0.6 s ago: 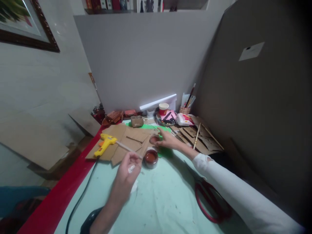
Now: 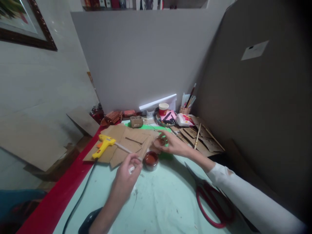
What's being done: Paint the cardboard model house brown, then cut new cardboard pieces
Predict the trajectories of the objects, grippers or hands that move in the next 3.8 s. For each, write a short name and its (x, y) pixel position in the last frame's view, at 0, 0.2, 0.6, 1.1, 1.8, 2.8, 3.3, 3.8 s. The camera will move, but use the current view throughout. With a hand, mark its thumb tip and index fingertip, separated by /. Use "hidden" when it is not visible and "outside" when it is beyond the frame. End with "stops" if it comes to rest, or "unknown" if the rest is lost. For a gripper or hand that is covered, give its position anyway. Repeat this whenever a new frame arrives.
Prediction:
small jar of brown paint: (151, 161) (151, 161) (151, 161) (151, 161) (150, 162) (151, 157) (143, 164) (137, 163)
round paint jar lid: (159, 143) (164, 149) (163, 151) (152, 155) (150, 157) (152, 152) (144, 156) (137, 153)
crumpled white tissue: (132, 170) (136, 172) (138, 175) (136, 174) (138, 176) (133, 173) (129, 197) (124, 197)
left hand: (142, 161)/(140, 157) (144, 164)/(141, 155) (147, 167)/(146, 159) (143, 167)/(142, 159) (143, 171)/(143, 160) (141, 166)/(140, 157) (135, 162)/(142, 170) (129, 165)/(138, 166)
right hand: (157, 144)/(155, 137) (161, 153)/(158, 144) (160, 157)/(156, 145) (150, 164)/(146, 155) (150, 166)/(147, 161) (155, 165)/(142, 142) (145, 177)/(128, 140) (136, 165)/(132, 148)

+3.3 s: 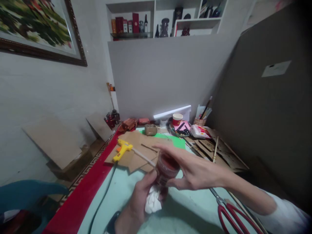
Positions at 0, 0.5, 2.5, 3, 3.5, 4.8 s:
small jar of brown paint: (166, 170) (162, 168) (172, 135) (167, 128) stops
round paint jar lid: (169, 162) (164, 158) (173, 131) (170, 128) (167, 127) (167, 127)
crumpled white tissue: (153, 201) (150, 199) hidden hidden (154, 187) (169, 175)
left hand: (158, 167)/(164, 177) (155, 169)/(160, 172) unknown
right hand: (169, 183)/(153, 146) (165, 169)/(157, 153) (169, 133)/(173, 131) (166, 127)/(167, 124) (170, 131)/(171, 128) (175, 186)/(175, 181)

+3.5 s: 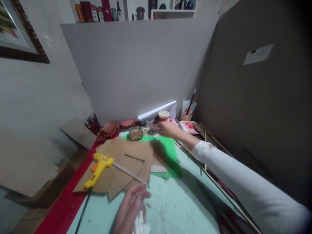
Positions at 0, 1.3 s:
crumpled white tissue: (140, 223) (160, 194)
left hand: (139, 193)/(140, 187) outside
right hand: (157, 134)/(157, 129) (168, 209)/(168, 199)

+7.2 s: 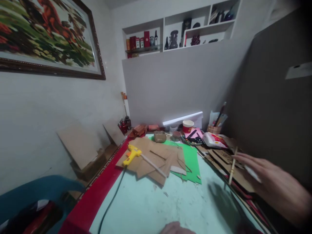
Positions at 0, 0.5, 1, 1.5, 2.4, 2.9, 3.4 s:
crumpled white tissue: (252, 173) (259, 174) stops
yellow hot glue gun: (132, 155) (132, 155) (129, 156) (125, 167) (101, 178) (107, 179) (119, 179)
rectangular cardboard sheet: (133, 151) (133, 151) (133, 151) (133, 151) (130, 164) (147, 160) (189, 200)
right hand: (238, 168)/(229, 159) (147, 158)/(148, 154) (135, 158)/(137, 154) (132, 172)/(135, 168) (137, 158)/(141, 153) (156, 147)/(157, 144) (184, 165)/(181, 168)

